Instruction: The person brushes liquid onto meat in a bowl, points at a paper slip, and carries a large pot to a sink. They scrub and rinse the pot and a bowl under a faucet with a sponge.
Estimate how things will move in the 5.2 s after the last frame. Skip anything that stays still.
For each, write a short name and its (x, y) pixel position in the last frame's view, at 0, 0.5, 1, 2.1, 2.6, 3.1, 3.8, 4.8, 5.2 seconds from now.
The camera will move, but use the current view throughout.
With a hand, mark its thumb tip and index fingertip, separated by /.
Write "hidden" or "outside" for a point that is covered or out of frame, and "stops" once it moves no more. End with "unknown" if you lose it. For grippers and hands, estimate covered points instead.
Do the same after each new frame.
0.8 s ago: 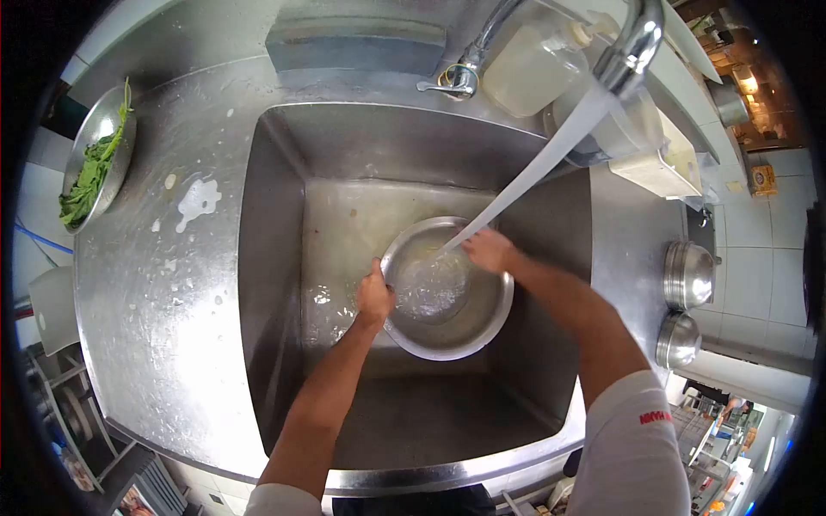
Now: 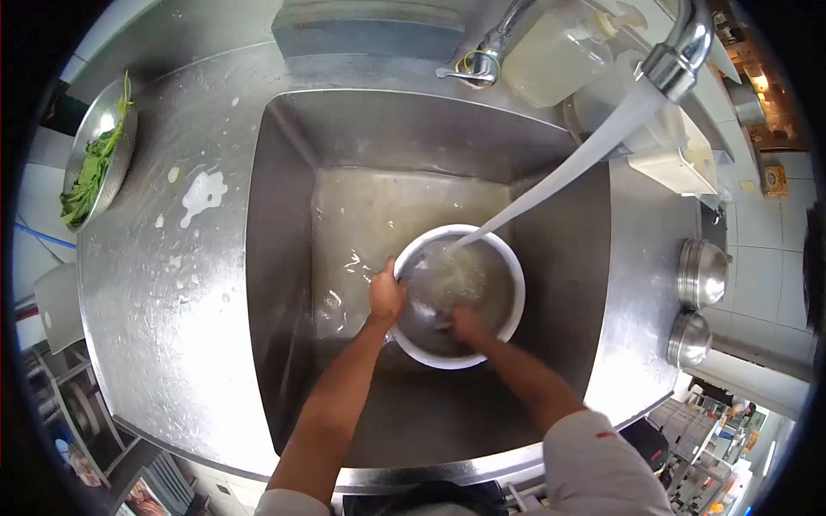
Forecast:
large stainless steel bowl: (456, 297) (459, 284) (454, 272) (453, 274) (454, 276) (459, 282) (413, 272) (476, 251) (445, 322)
blue-green sponge: (444, 320) hidden hidden (412, 267) (454, 267) (433, 269) (522, 305) hidden hidden
left hand: (399, 279)/(395, 264) (401, 272)/(399, 257) (395, 268)/(393, 255) (391, 270)/(387, 256) (392, 271)/(388, 258) (400, 278)/(397, 264) (431, 287)/(448, 270) (435, 216)/(449, 140) (343, 350)/(322, 315)
right hand: (453, 312)/(449, 303) (464, 265)/(461, 260) (452, 255)/(455, 248) (423, 265)/(421, 263) (453, 266)/(450, 266) (440, 263)/(439, 261) (526, 309)/(529, 297) (520, 237)/(531, 212) (551, 276)/(549, 234)

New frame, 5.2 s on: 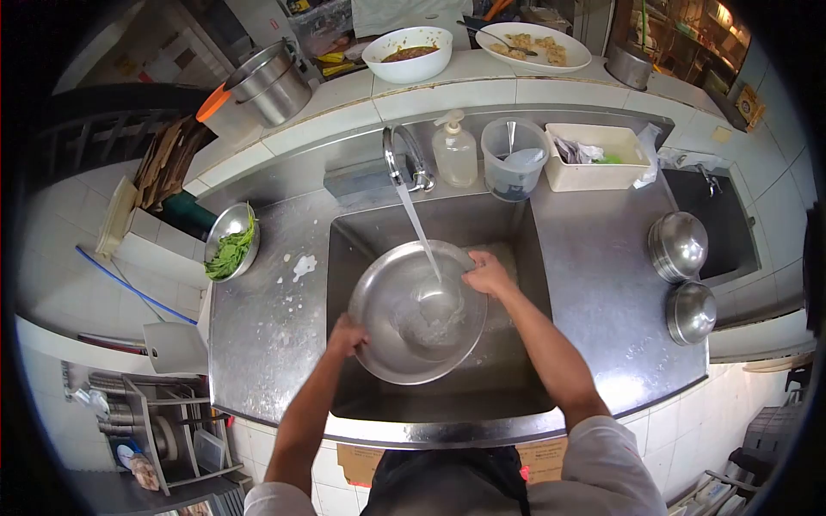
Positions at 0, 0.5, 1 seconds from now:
large stainless steel bowl: (418, 312) (472, 300) (452, 276)
left hand: (369, 332)/(363, 320) (455, 235)/(456, 224) (486, 342)/(493, 352)
right hand: (466, 275)/(466, 254) (492, 263)/(484, 249) (482, 312)/(482, 313)

